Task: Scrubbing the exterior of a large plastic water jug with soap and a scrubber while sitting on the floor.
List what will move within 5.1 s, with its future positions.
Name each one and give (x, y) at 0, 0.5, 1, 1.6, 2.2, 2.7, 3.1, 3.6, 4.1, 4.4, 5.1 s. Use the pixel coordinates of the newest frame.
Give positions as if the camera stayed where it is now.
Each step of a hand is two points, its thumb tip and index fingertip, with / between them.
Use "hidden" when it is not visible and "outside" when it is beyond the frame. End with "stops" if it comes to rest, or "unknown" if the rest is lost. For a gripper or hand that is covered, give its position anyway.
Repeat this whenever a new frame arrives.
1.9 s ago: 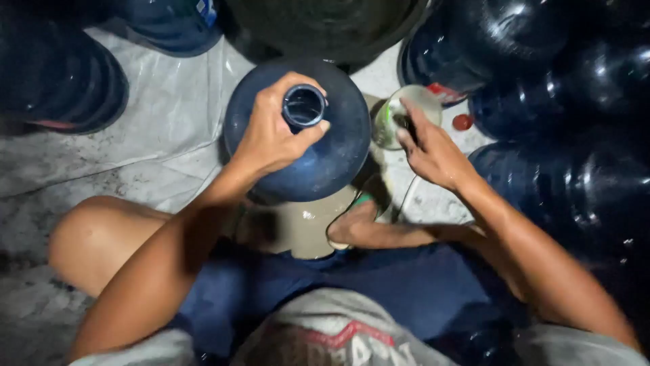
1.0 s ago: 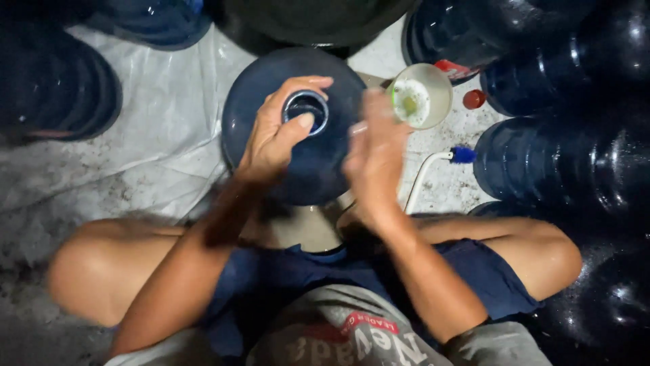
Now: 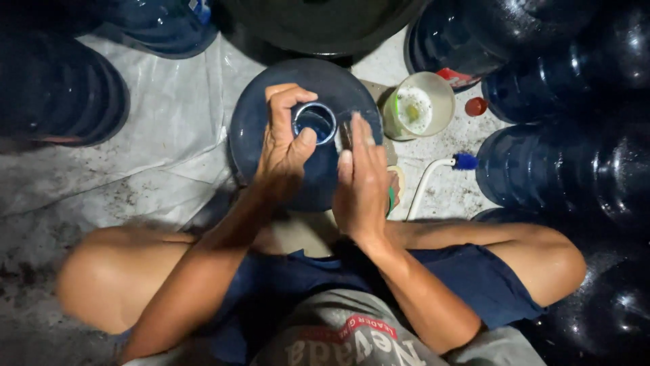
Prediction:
large blue plastic water jug: (306, 133) (310, 134) (326, 134) (328, 142) (324, 141) (319, 144) (322, 146) (324, 145) (306, 147) stops
small hand scrub brush: (345, 137) (388, 134) (382, 137) (394, 140) (345, 139) (377, 181) (382, 162) (337, 181) (318, 210) (308, 220) (296, 201)
left hand: (308, 134)/(310, 97) (317, 134)/(314, 98) (348, 124)/(333, 106) (350, 145)/(340, 125) (341, 132)/(336, 121) (344, 136)/(340, 121) (344, 132)/(343, 124) (344, 131)/(343, 124) (348, 145)/(346, 128) stops
right hand: (345, 153)/(354, 116) (389, 145)/(396, 109) (376, 150)/(387, 117) (393, 152)/(401, 122) (347, 156)/(352, 115) (368, 196)/(379, 170) (377, 175)/(395, 144) (342, 202)/(338, 168) (322, 246)/(324, 223) (297, 259)/(306, 239) (299, 229)/(294, 211)

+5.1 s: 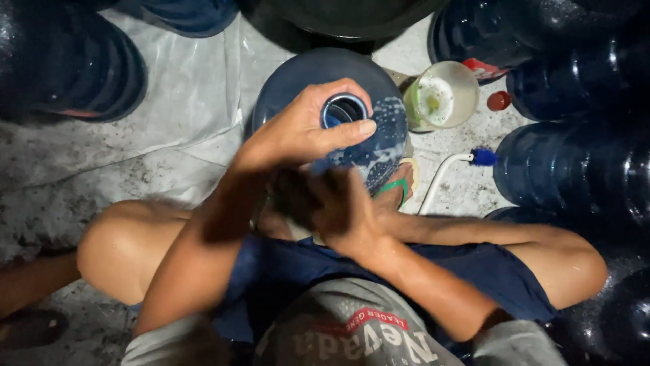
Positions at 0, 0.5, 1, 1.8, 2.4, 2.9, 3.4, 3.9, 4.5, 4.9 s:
large blue plastic water jug: (330, 123) (338, 124) (341, 126) (340, 122) (345, 130) (336, 142) (347, 141) (337, 122) (331, 110) (326, 109)
small hand scrub brush: (317, 185) (371, 193) (416, 144) (411, 134) (410, 126) (377, 125) (401, 149) (407, 134) (359, 103) (372, 101)
left hand: (374, 124)/(374, 108) (377, 126)/(378, 107) (386, 153)/(367, 92) (366, 122)/(356, 101) (376, 136)/(366, 110) (369, 157)/(363, 132) (395, 162)/(363, 104) (362, 111)/(367, 105) (354, 75)/(339, 80) (352, 80)/(336, 81)
right hand: (319, 213)/(314, 195) (363, 206)/(356, 191) (417, 151)/(430, 129) (412, 147)/(427, 124) (407, 136)/(418, 105) (375, 144)/(376, 110) (389, 164)/(402, 135) (402, 148)/(417, 120) (351, 119)/(351, 81) (361, 129)/(362, 91)

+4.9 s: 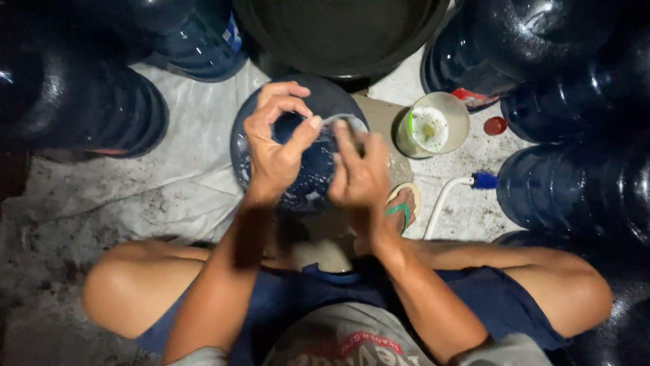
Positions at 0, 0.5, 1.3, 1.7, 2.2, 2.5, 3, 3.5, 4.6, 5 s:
large blue plastic water jug: (300, 142) (298, 146) (300, 149) (300, 151) (300, 156) (305, 155) (314, 156) (308, 159) stops
small hand scrub brush: (347, 133) (372, 154) (358, 131) (371, 141) (338, 142) (374, 142) (355, 174) (371, 140) (350, 128) (337, 130)
left hand: (320, 118)/(308, 119) (319, 118)/(310, 117) (324, 129)/(314, 127) (323, 132)/(314, 129) (331, 152)/(324, 144) (336, 152)/(328, 143) (336, 154)/(327, 145) (337, 153)/(331, 141) (338, 141)/(321, 137) (330, 138)/(319, 141)
right hand: (339, 158)/(337, 125) (371, 166)/(380, 141) (355, 143)/(357, 114) (367, 151)/(374, 123) (337, 153)/(334, 123) (367, 155)/(373, 125) (347, 191)/(353, 161) (364, 151)/(366, 121) (344, 139)/(339, 105) (328, 144)/(318, 114)

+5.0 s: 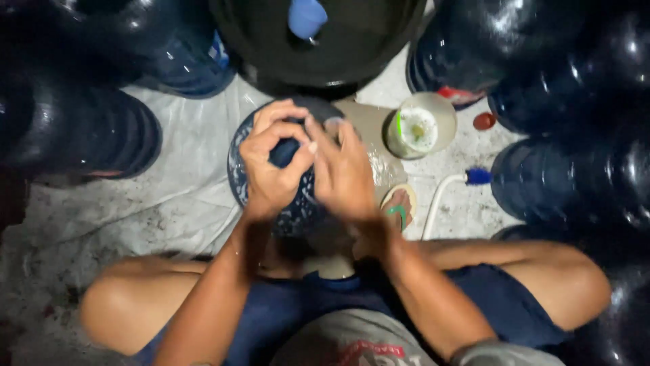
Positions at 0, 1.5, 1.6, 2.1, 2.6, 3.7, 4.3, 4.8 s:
large blue plastic water jug: (292, 164) (297, 162) (294, 163) (278, 158) (274, 157) (279, 162) stops
small hand scrub brush: (325, 134) (357, 170) (372, 149) (355, 144) (345, 149) (332, 153) (331, 172) (351, 162)
left hand: (316, 142)/(305, 145) (318, 144)/(310, 144) (318, 145)/(310, 144) (310, 145)/(302, 144) (312, 145)/(302, 145) (304, 166)/(303, 157) (302, 167)/(310, 124) (307, 147)/(272, 117)
right hand: (317, 149)/(305, 120) (354, 187)/(361, 158) (373, 160)/(380, 134) (358, 157)/(357, 126) (350, 162)/(343, 132) (326, 172)/(326, 135) (324, 198)/(335, 156) (347, 179)/(352, 146)

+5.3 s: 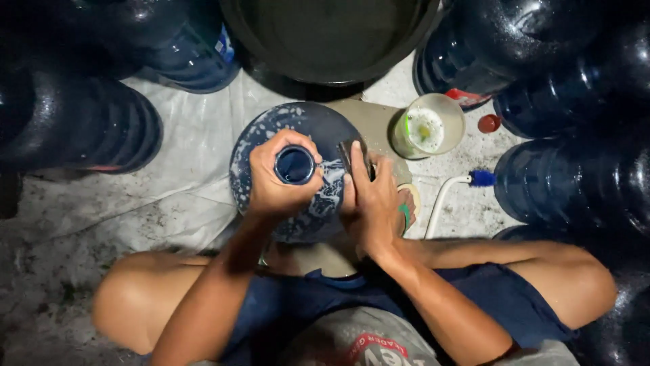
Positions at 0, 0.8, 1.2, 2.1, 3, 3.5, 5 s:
small hand scrub brush: (350, 160) (347, 142) (364, 129) (380, 185) (374, 169) (358, 132) (377, 155)
left hand: (324, 169)/(316, 157) (323, 174)/(306, 159) (339, 175)/(317, 158) (332, 175)/(312, 164) (324, 170)/(318, 160) (331, 178)/(322, 164) (325, 199)/(321, 184)
right hand: (351, 175)/(354, 142) (339, 157)/(335, 124) (364, 145)/(359, 115) (380, 198)/(389, 171) (376, 173)/(377, 154) (357, 147)/(356, 116) (379, 177)/(381, 142)

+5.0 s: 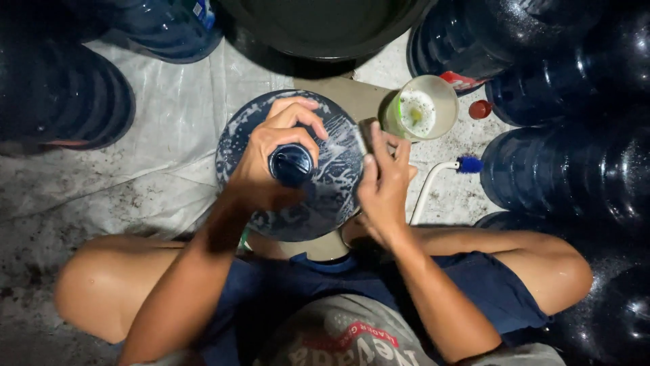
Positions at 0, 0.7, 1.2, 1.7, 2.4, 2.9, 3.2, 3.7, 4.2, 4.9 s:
large blue plastic water jug: (291, 165) (297, 165) (295, 165) (293, 170) (273, 170) (272, 170) (276, 171) (279, 169) (286, 165) (282, 156)
small hand scrub brush: (371, 139) (375, 157) (362, 174) (366, 134) (347, 122) (314, 153) (315, 165) (358, 162) (362, 138) (346, 149)
left hand: (315, 187)/(312, 169) (317, 188)/(312, 167) (317, 181)/(312, 168) (320, 155)/(296, 148) (306, 180)/(296, 165) (307, 178)/(293, 162) (309, 180)/(297, 164) (317, 173)/(296, 157) (312, 160)/(298, 153) (315, 167)/(300, 153)
right hand: (371, 163)/(376, 125) (378, 170)/(386, 145) (361, 189)/(376, 161) (376, 147)/(376, 122) (350, 137)/(346, 106) (315, 167)/(299, 132) (321, 188)/(318, 148) (358, 183)/(366, 152) (366, 154)/(370, 124) (353, 166)/(360, 133)

